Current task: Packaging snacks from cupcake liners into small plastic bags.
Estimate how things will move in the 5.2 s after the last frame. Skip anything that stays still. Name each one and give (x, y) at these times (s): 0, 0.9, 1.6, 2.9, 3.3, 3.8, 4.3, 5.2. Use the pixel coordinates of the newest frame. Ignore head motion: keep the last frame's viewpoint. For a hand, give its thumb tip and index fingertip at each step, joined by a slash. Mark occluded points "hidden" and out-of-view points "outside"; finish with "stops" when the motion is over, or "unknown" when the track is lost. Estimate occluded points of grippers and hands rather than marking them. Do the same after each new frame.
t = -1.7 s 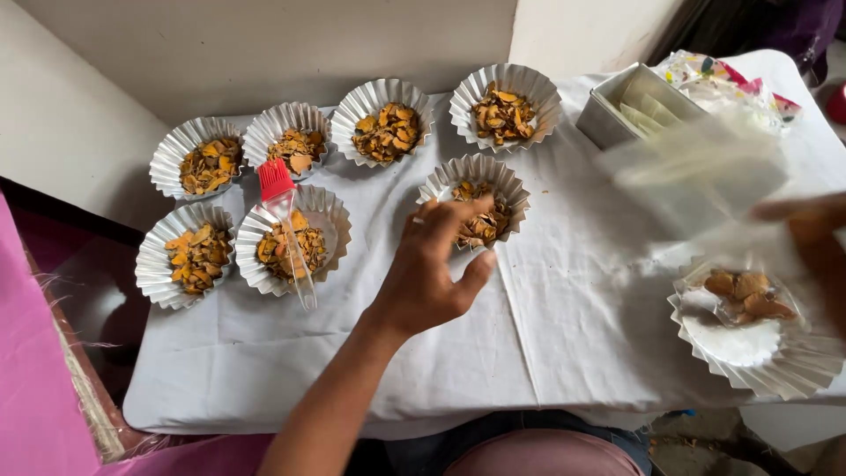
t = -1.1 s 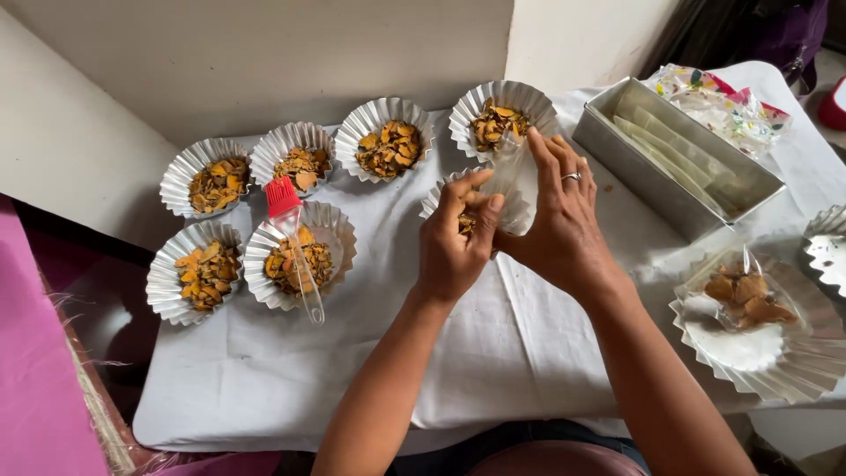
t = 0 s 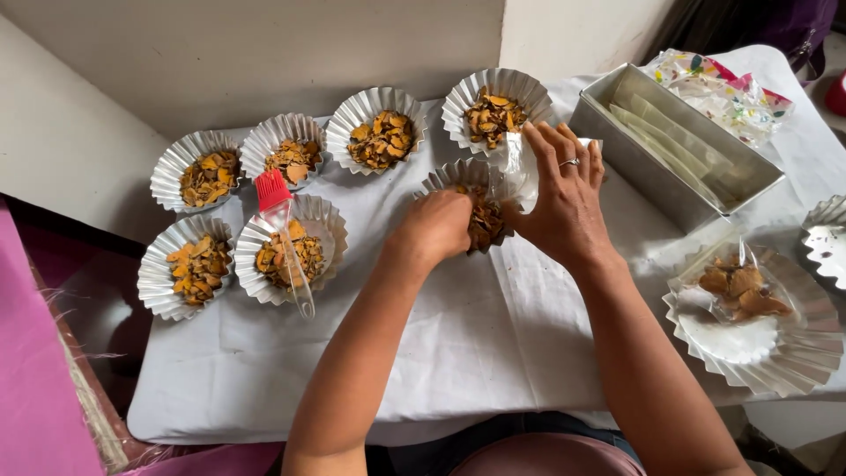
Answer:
small clear plastic bag: (521, 169) (506, 180) (501, 184) (501, 180) (508, 175) (516, 174) (557, 152) (521, 180)
bunch of dried orange-brown snack slices: (481, 219) (449, 183) (459, 178) (451, 179) (467, 208) (467, 208) (477, 215) (462, 203)
left hand: (456, 237)/(455, 229) (454, 191)/(453, 171) (475, 190)/(467, 161) (466, 163)/(463, 157) (502, 199)/(491, 175) (505, 205)/(497, 169) (476, 218)/(474, 189) (470, 205)/(471, 194)
right hand: (509, 207)/(525, 126) (506, 217)/(510, 138) (493, 223)/(500, 142) (488, 221)/(506, 136) (489, 211)/(515, 133) (491, 204)/(523, 119) (519, 171)/(580, 113) (508, 216)/(518, 140)

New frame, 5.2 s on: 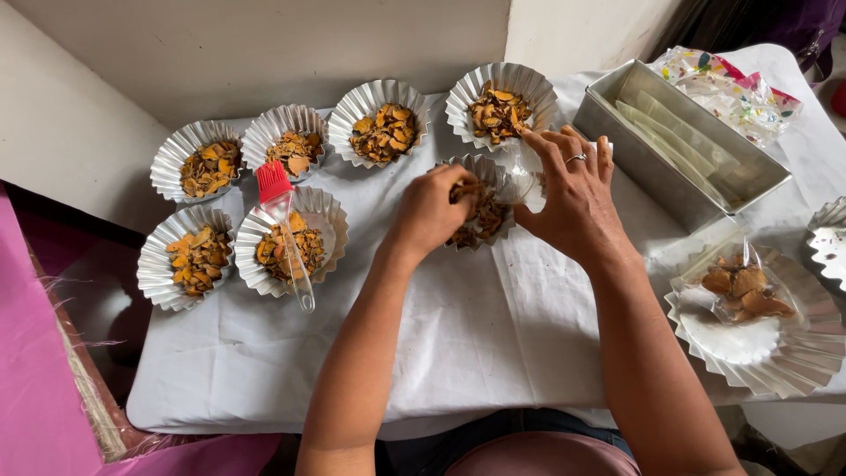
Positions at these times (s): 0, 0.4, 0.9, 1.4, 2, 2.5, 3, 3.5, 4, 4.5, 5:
small clear plastic bag: (527, 175) (505, 182) (503, 179) (495, 182) (504, 177) (506, 175) (508, 171) (526, 164) (525, 162) (517, 170) (504, 174)
bunch of dried orange-brown snack slices: (467, 197) (460, 162) (475, 171) (464, 182) (495, 186) (500, 193) (471, 218) (487, 213) (469, 194) (446, 170) (458, 156)
left hand: (475, 199)/(475, 189) (474, 161)/(468, 147) (471, 166)/(481, 150) (470, 165)/(466, 161) (491, 178)/(489, 177) (502, 188)/(501, 194) (468, 163)/(479, 161) (487, 227)/(475, 205) (484, 215)/(485, 204) (462, 183)/(458, 163) (480, 152)/(464, 141)
right hand: (513, 211)/(526, 134) (492, 217)/(509, 132) (493, 214)/(513, 132) (488, 218)/(503, 137) (483, 215)/(515, 132) (483, 216)/(512, 136) (494, 205)/(527, 126) (497, 198)/(540, 121) (497, 198)/(538, 120) (502, 209)/(528, 126) (493, 217)/(509, 133)

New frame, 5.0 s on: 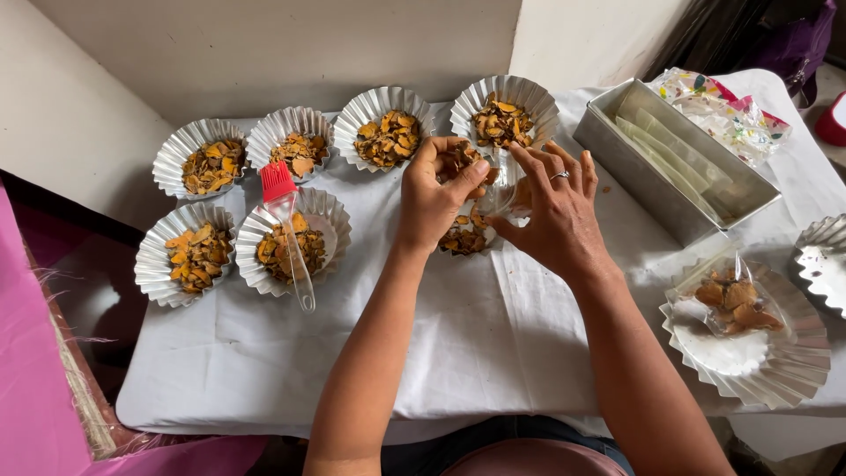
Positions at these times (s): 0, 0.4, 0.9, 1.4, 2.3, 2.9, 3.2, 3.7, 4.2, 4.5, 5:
small clear plastic bag: (506, 185) (504, 184) (503, 187) (501, 188) (503, 187) (511, 181) (509, 182) (510, 177) (506, 185) (522, 170) (521, 176)
bunch of dried orange-brown snack slices: (464, 165) (468, 165) (478, 178) (479, 182) (506, 197) (503, 186) (475, 223) (475, 223) (475, 223) (475, 223) (487, 227)
left hand: (485, 162)/(470, 151) (494, 164)/(476, 156) (476, 175)/(477, 171) (474, 181)/(481, 173) (486, 174)/(472, 158) (493, 183)/(490, 165) (526, 213)/(512, 187) (519, 201)/(512, 187) (524, 219)/(516, 204) (479, 186)/(478, 175) (455, 237)/(469, 221)
right hand: (494, 226)/(513, 145) (492, 226)/(513, 148) (491, 225)/(511, 148) (488, 225)/(510, 148) (481, 223)/(508, 146) (486, 217)/(520, 139) (494, 216)/(518, 145) (507, 210)/(527, 128) (506, 208)/(518, 143) (512, 203)/(554, 122) (499, 206)/(544, 126)

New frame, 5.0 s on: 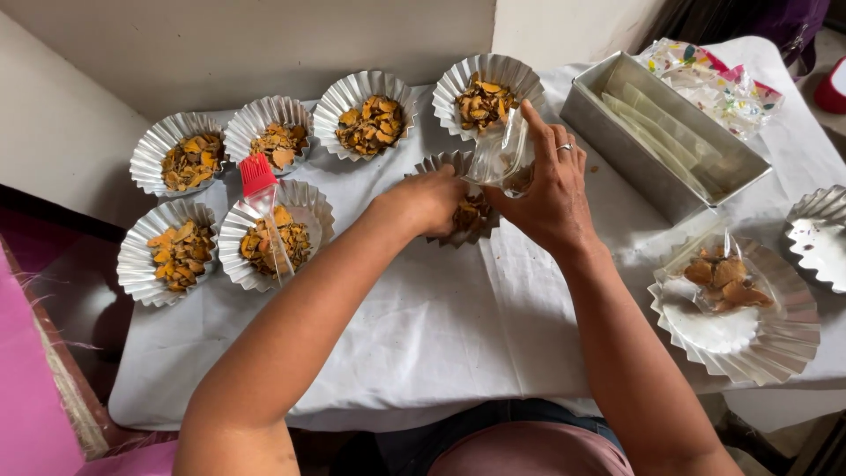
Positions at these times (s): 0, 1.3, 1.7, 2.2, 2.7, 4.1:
bunch of dried orange-brown snack slices: (469, 212) (449, 139) (467, 144) (457, 138) (488, 153) hidden
left hand: (442, 222)/(456, 206) (470, 147)/(468, 130) (488, 145)/(483, 133) (465, 138)/(467, 125) (481, 122)/(483, 99) (532, 196)/(518, 165)
right hand: (485, 189)/(526, 104) (484, 202)/(508, 114) (486, 195)/(519, 114) (480, 196)/(520, 113) (478, 193)/(530, 102) (489, 185)/(537, 99)

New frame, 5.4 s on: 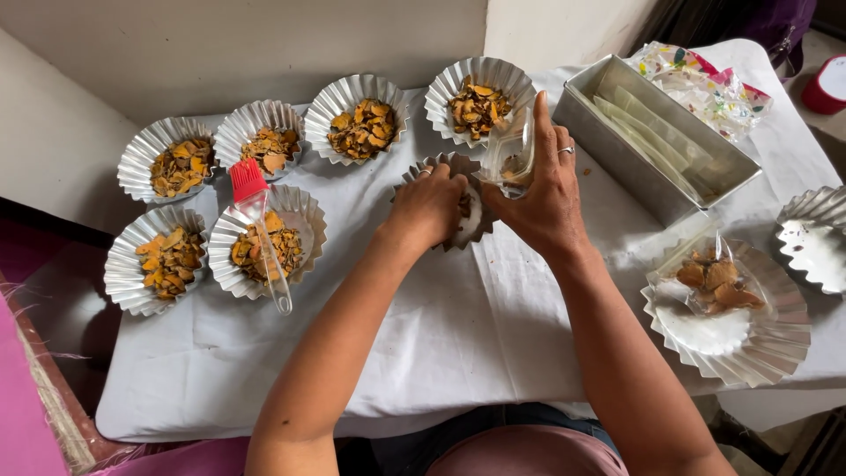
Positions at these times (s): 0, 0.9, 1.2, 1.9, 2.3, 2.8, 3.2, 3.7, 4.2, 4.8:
small clear plastic bag: (510, 151) (491, 162) (498, 163) (497, 163) (502, 157) (499, 158) (497, 158) (492, 164) (501, 163) (503, 151)
bunch of dried orange-brown snack slices: (464, 205) (433, 153) (485, 144) (487, 129) (506, 166) (504, 168) (504, 171) (495, 171) (502, 172) (504, 159)
left hand: (458, 214)/(458, 195) (446, 153)/(453, 146) (476, 160)/(489, 137) (470, 145)/(494, 130) (413, 189)/(426, 188) (440, 218)/(450, 206) (446, 214)/(454, 209) (453, 147)/(466, 150) (475, 119)/(489, 135) (439, 218)/(447, 227)
right hand: (484, 186)/(542, 96) (467, 202)/(502, 111) (476, 203)/(502, 111) (473, 201)/(505, 107) (474, 190)/(517, 104) (467, 194)/(515, 102) (469, 198)/(513, 104) (468, 196)/(498, 114) (469, 194)/(506, 109) (477, 187)/(522, 103)

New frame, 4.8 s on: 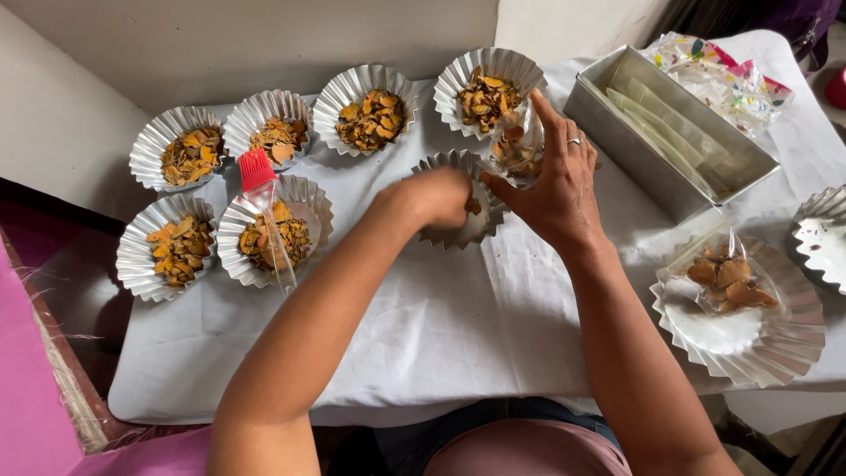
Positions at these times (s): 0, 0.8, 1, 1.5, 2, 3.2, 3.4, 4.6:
left hand: (449, 212)/(457, 221) (449, 216)/(446, 220) (454, 190)/(457, 194) (480, 203)/(482, 190) (462, 195)/(470, 194) (438, 211)/(443, 207) (447, 205)/(450, 194) (468, 184)/(470, 184)
right hand: (488, 182)/(536, 96) (490, 180)/(541, 95) (492, 180)/(544, 96) (491, 188)/(529, 101) (504, 198)/(520, 106) (505, 188)/(541, 96) (504, 189)/(539, 98) (499, 190)/(532, 101)

